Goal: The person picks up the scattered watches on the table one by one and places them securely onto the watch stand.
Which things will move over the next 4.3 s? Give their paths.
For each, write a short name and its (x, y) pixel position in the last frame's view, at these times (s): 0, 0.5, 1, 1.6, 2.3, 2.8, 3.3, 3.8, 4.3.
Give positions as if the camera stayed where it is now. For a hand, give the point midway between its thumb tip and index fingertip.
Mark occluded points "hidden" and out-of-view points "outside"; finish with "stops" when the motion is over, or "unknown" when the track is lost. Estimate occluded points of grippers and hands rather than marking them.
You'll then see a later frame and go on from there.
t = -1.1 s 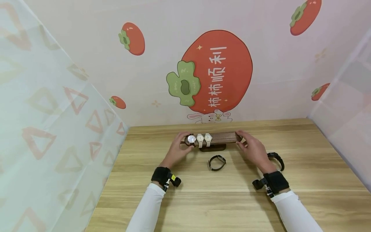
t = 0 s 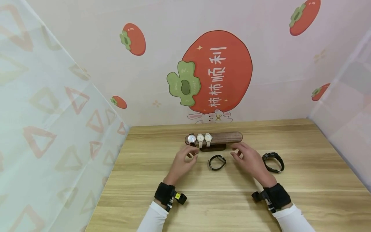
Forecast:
left hand: (196, 154) (208, 161) (213, 162) (216, 163) stops
right hand: (229, 151) (223, 157) (222, 159) (221, 161) (218, 162) stops

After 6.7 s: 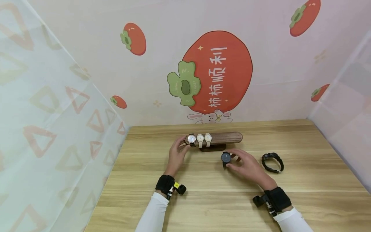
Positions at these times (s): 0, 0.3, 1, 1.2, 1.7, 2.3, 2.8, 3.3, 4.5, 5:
slim black watch with dark blue dial: (226, 159) (231, 155) (240, 148) (241, 148) (244, 146) (245, 140) (244, 138) (242, 138) (236, 137) (234, 137)
right hand: (224, 159) (230, 155) (238, 149) (240, 148) (242, 146) (244, 141) (244, 139) (241, 138) (235, 137) (233, 138)

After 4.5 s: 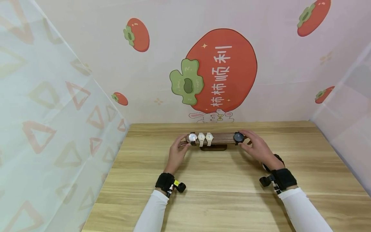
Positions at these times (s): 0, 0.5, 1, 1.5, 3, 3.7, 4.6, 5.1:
slim black watch with dark blue dial: (238, 137) (235, 138) (232, 138) (231, 138) (223, 138) (221, 138) stops
right hand: (237, 138) (234, 138) (231, 138) (229, 138) (222, 138) (220, 139) stops

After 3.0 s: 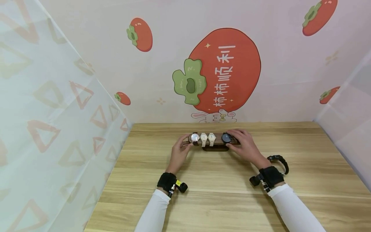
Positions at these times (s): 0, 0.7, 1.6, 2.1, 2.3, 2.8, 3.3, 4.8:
left hand: (189, 140) (189, 140) (189, 140) (189, 140) (188, 140) (188, 144) (189, 152) (200, 164)
right hand: (225, 139) (222, 139) (220, 139) (220, 139) (221, 139) (232, 143) (249, 153) (278, 163)

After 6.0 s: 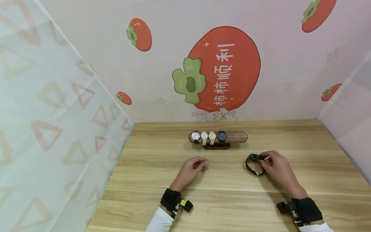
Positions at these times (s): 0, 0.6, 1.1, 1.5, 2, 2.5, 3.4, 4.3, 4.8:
chunky black sports watch: (256, 164) (243, 165) (234, 165) (229, 164) (226, 162) (225, 160) (223, 158) (225, 159) (227, 159)
left hand: (204, 163) (209, 161) (212, 158) (215, 156) (217, 157) (219, 156) (220, 158) (220, 159) (206, 149)
right hand: (259, 160) (245, 159) (236, 159) (232, 158) (229, 157) (228, 155) (223, 159) stops

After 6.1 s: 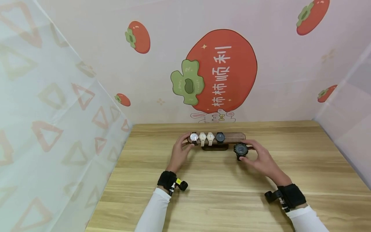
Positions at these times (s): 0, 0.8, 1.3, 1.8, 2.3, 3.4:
chunky black sports watch: (241, 150) (250, 145) (250, 141) (247, 138) (244, 138) (236, 138)
right hand: (240, 150) (248, 145) (248, 141) (246, 138) (242, 138) (235, 137)

